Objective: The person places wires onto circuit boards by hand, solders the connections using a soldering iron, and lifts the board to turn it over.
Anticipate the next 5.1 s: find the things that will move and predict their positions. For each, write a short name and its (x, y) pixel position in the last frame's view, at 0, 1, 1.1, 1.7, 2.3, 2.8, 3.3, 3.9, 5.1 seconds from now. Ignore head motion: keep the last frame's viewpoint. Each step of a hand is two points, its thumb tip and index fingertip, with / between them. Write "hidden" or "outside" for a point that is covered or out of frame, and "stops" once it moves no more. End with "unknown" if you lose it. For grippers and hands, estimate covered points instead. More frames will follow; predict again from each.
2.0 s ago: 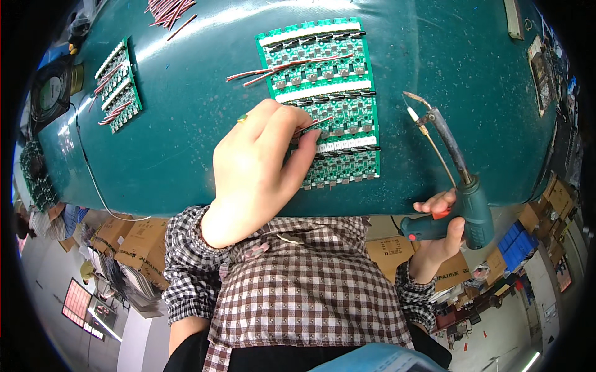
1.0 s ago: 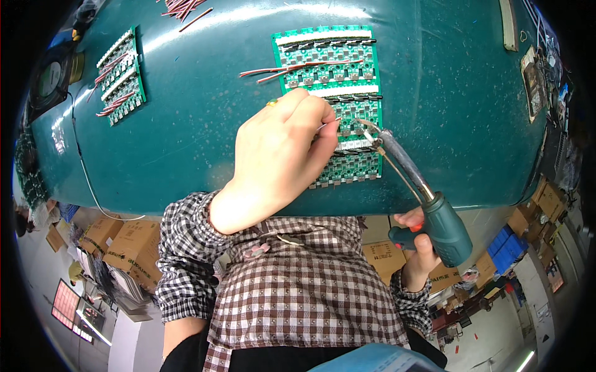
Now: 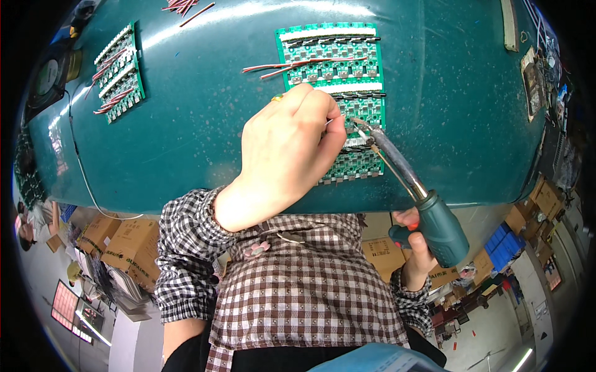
green soldering gun: (426, 199) (423, 198) (423, 198) (422, 197) (428, 201) (423, 199) (451, 194) (473, 175) (475, 173)
short red and white wire: (329, 122) (326, 127) (327, 128) (326, 129) (326, 128) (324, 128) (311, 122) stops
left hand: (334, 119)/(330, 118) (335, 119)/(330, 119) (336, 118)/(329, 119) (335, 118)/(330, 121) (334, 118)/(330, 118) (333, 119)/(330, 118) (317, 120)/(309, 120) (293, 122)/(287, 124) (325, 187)/(343, 150)
right hand: (404, 238)/(412, 208) (401, 234)/(409, 207) (402, 233)/(409, 207) (402, 232)/(406, 210) (407, 238)/(408, 212) (402, 237)/(410, 206) (439, 230)/(430, 204) (472, 208)/(451, 181) (473, 202)/(454, 178)

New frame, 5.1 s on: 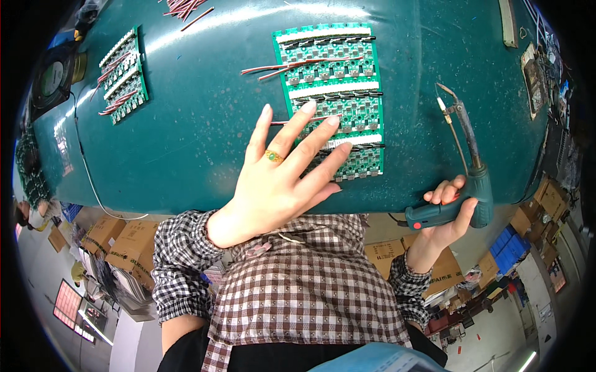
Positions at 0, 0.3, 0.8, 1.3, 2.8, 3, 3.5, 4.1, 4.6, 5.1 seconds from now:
green soldering gun: (478, 172) (479, 172) (481, 172) (498, 170) (498, 165) (496, 162) (496, 168) (495, 163) (493, 163) (485, 202)
large green circuit board panel: (333, 103) (333, 103) (337, 105) (340, 110) (365, 131) (335, 136) (338, 121) stops
short red and white wire: (308, 120) (309, 120) (309, 120) (334, 169) (345, 186) (300, 165) (299, 132) stops
short red and white wire: (197, 19) (197, 19) (197, 19) (197, 19) (197, 19) (197, 19) (197, 19) (213, 18) (215, 17) hidden
left hand: (326, 188)/(344, 151) (324, 189)/(338, 151) (313, 71)/(299, 17) (269, 89)/(257, 62) (256, 104)/(258, 73) (308, 95)/(300, 68) (281, 44)/(270, 18) (206, 20)/(198, 16) (208, 20)/(199, 14) (325, 129)/(325, 119)

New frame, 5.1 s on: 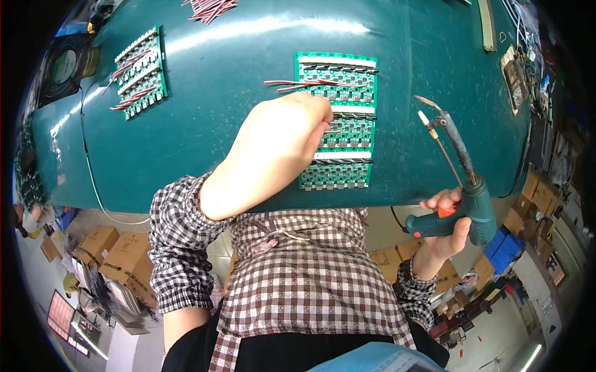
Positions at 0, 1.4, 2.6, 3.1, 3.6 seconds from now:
green soldering gun: (474, 188) (476, 165) (449, 185) (436, 187) (428, 187)
left hand: (328, 126)/(328, 118) (320, 115)/(324, 110) (331, 112)/(332, 110) (332, 110)/(332, 109) unknown
right hand: (469, 223)/(453, 191) (476, 205)/(455, 172) (439, 222)/(431, 191) (423, 224)/(419, 199) (408, 224)/(419, 193)

